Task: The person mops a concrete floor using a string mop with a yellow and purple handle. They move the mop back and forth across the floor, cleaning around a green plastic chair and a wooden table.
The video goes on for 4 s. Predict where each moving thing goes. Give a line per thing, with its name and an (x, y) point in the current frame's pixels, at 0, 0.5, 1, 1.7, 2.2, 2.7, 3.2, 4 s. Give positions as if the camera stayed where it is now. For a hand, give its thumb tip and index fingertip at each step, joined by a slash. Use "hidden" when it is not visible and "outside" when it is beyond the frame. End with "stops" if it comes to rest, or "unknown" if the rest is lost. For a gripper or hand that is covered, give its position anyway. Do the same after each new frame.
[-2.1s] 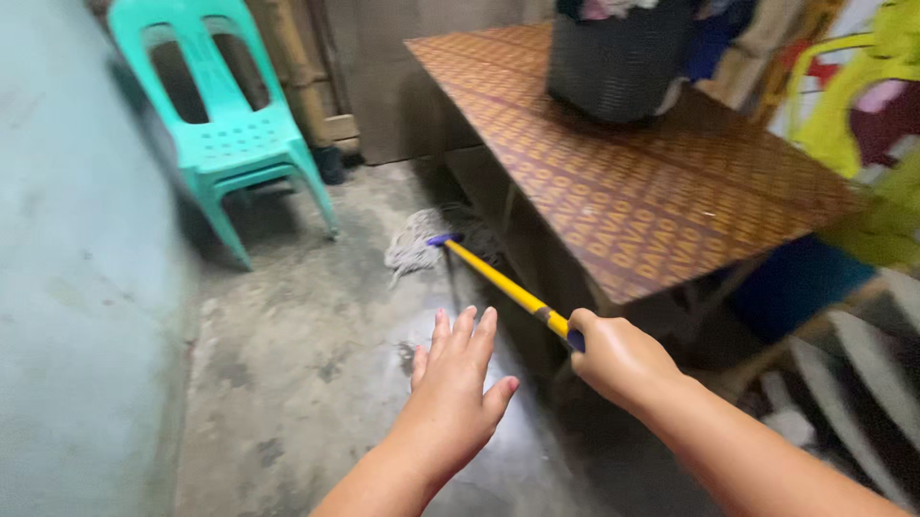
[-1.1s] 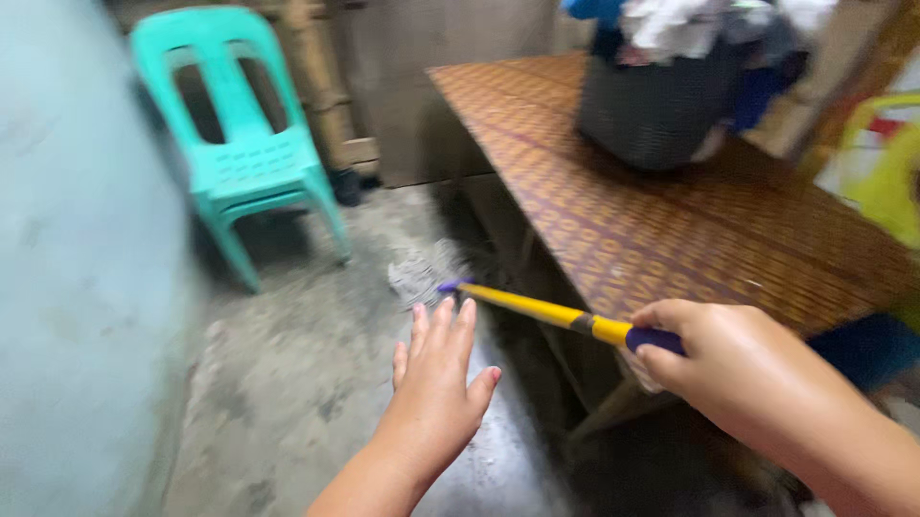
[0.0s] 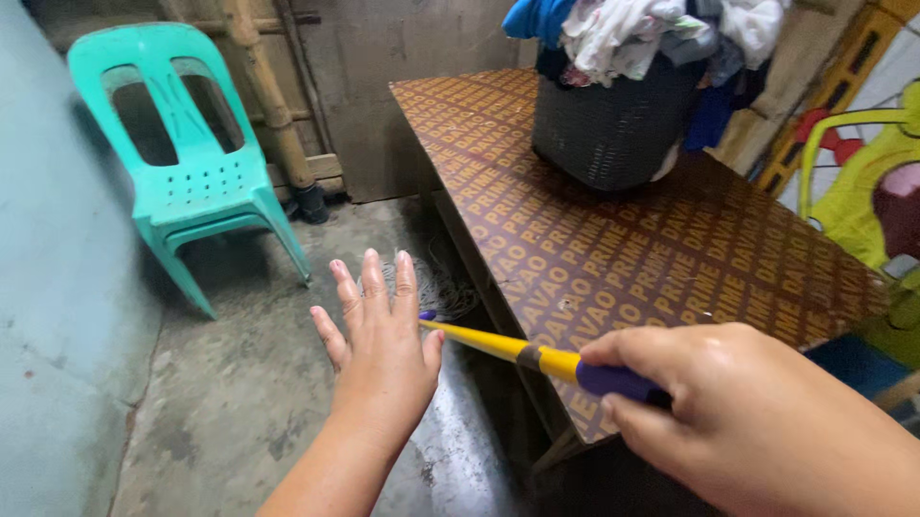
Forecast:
string mop with yellow and purple handle: (467, 336) (422, 267) (406, 355) (294, 447) outside outside outside outside
left hand: (441, 339)/(402, 253) (354, 413)/(297, 328) (405, 433)/(376, 337) (413, 471)/(412, 458) outside/(368, 506) outside outside outside
right hand: (600, 408)/(585, 371) (512, 320)/(500, 292) (524, 434)/(521, 392) outside outside outside outside outside

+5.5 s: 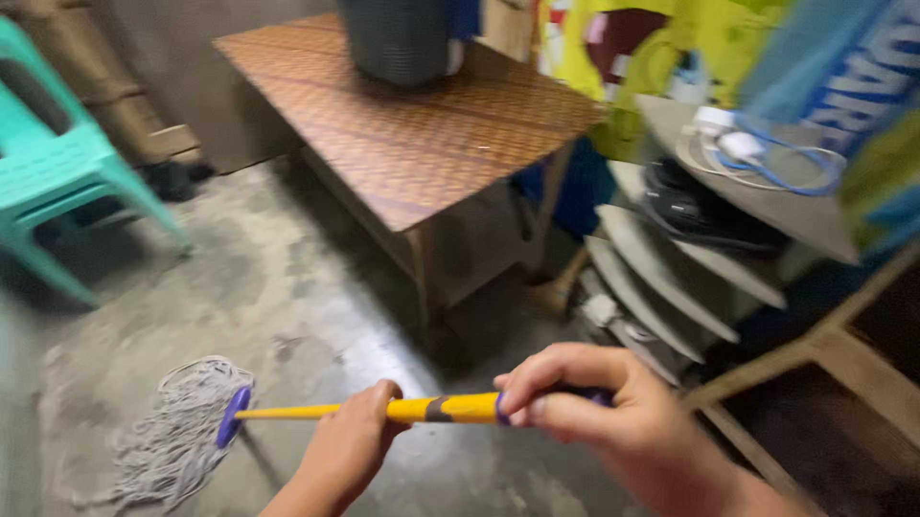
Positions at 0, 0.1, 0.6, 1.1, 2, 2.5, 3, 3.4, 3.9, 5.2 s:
string mop with yellow and purple handle: (295, 412) (372, 387) (537, 355) (521, 366) (420, 450) (440, 435) outside outside outside outside
left hand: (406, 422)/(393, 409) (467, 406)/(460, 380) (605, 381)/(581, 365) (580, 371)/(559, 354) (494, 430)/(474, 421) (524, 403)/(500, 395) outside outside outside outside/(659, 498)
right hand: (540, 415)/(520, 414) (632, 407)/(608, 399) (914, 351)/(862, 340) outside/(917, 277) (738, 395)/(694, 405) (850, 359)/(788, 360) outside outside unknown

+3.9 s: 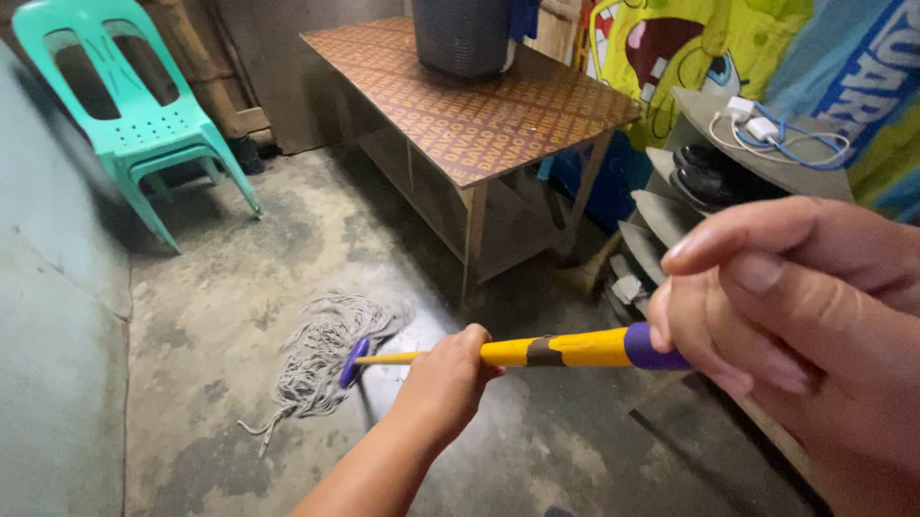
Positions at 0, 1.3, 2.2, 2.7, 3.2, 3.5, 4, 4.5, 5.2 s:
string mop with yellow and purple handle: (395, 359) (662, 357) outside (615, 501) outside outside outside outside outside
left hand: (502, 367)/(483, 354) (700, 383)/(680, 369) outside (661, 454)/(640, 441) outside outside outside outside outside
right hand: (752, 259)/(677, 255) outside (775, 422)/(741, 439) outside outside outside outside outside outside

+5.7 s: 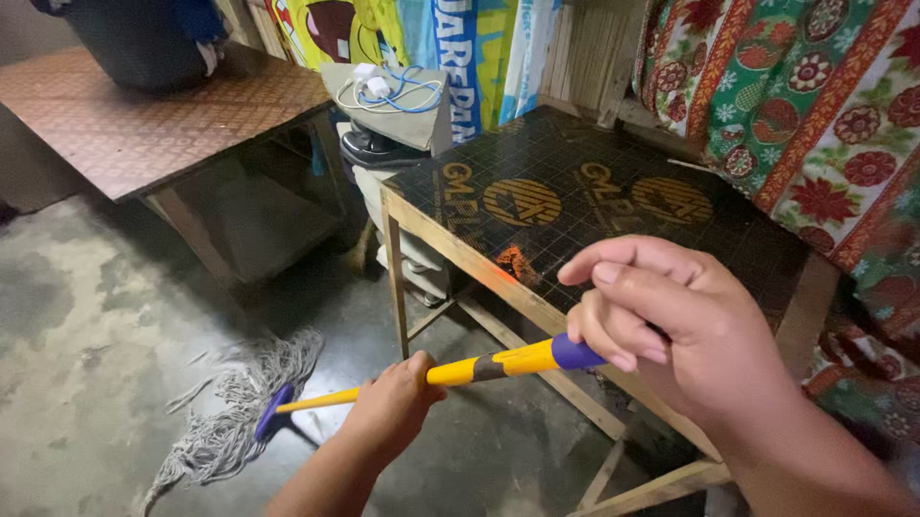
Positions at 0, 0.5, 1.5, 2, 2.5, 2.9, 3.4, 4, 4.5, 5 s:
string mop with yellow and purple handle: (325, 401) outside (229, 446) outside outside outside outside (23, 316) (42, 280) outside
left hand: (442, 394)/(427, 382) (308, 469)/(289, 466) (404, 426)/(386, 408) outside/(128, 476) outside/(21, 501) (81, 482)/(38, 436) outside (81, 379)/(47, 344) (105, 329)/(46, 284) outside
right hand: (607, 268)/(573, 279) (383, 338)/(363, 356) (633, 275)/(579, 249) (107, 504)/(97, 497) (99, 498)/(113, 476) outside/(10, 472) (99, 351)/(119, 320) (161, 346)/(161, 326) (162, 264)/(171, 255) (72, 333)/(68, 324)

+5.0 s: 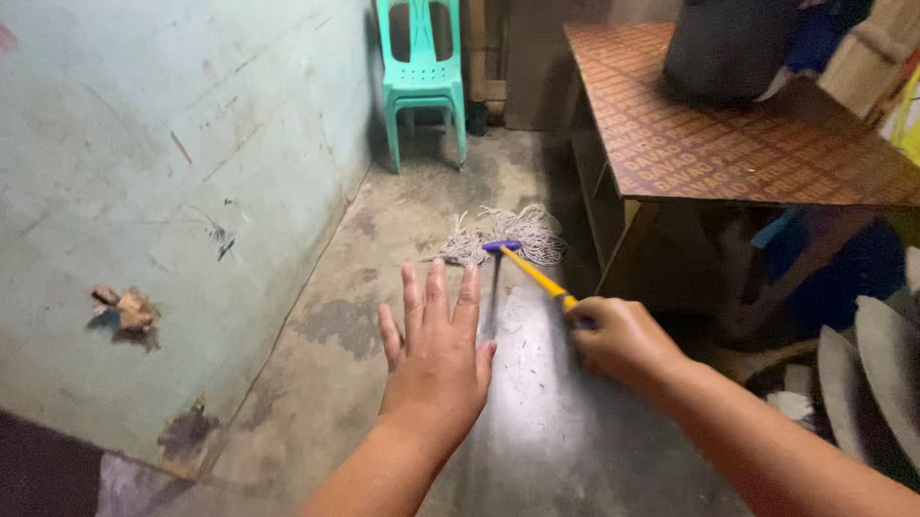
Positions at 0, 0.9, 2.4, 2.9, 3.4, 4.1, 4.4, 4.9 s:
string mop with yellow and purple handle: (529, 269) (372, 373) (266, 259) (321, 218) (180, 244) (239, 238) (193, 256) (73, 306)
left hand: (491, 347)/(470, 264) (397, 383)/(382, 312) (214, 370)/(183, 312) (174, 358)/(139, 308) (225, 310)/(210, 253) (95, 346)/(92, 284) (124, 355)/(125, 288) (171, 384)/(172, 308)
right hand: (578, 334)/(569, 315) (471, 485)/(471, 464) (313, 276)/(330, 269) (360, 249)/(379, 238) (230, 264)/(263, 259) (268, 295)/(294, 270) (208, 340)/(242, 319) (89, 393)/(172, 359)

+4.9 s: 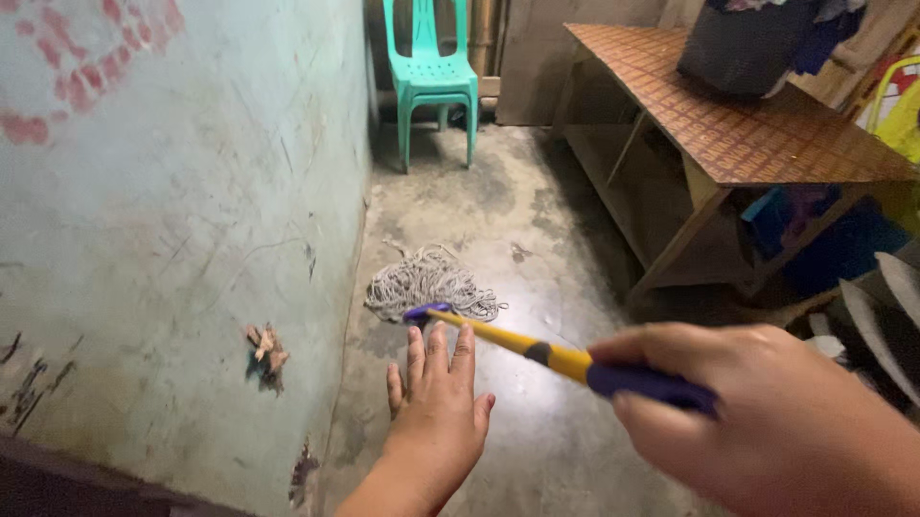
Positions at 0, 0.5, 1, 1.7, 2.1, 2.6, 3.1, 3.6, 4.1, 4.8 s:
string mop with yellow and purple handle: (484, 330) (476, 292) (648, 455) (551, 376) (612, 455) (517, 391) (541, 442) outside outside outside
left hand: (490, 399)/(463, 323) (496, 433)/(461, 361) (583, 467)/(547, 390) outside/(515, 446) outside/(512, 448) outside/(468, 454) outside/(503, 439) outside/(601, 469) outside outside
right hand: (634, 414)/(628, 375) (540, 395)/(537, 358) outside (655, 452)/(636, 413) outside (617, 485)/(611, 439) outside outside outside unknown

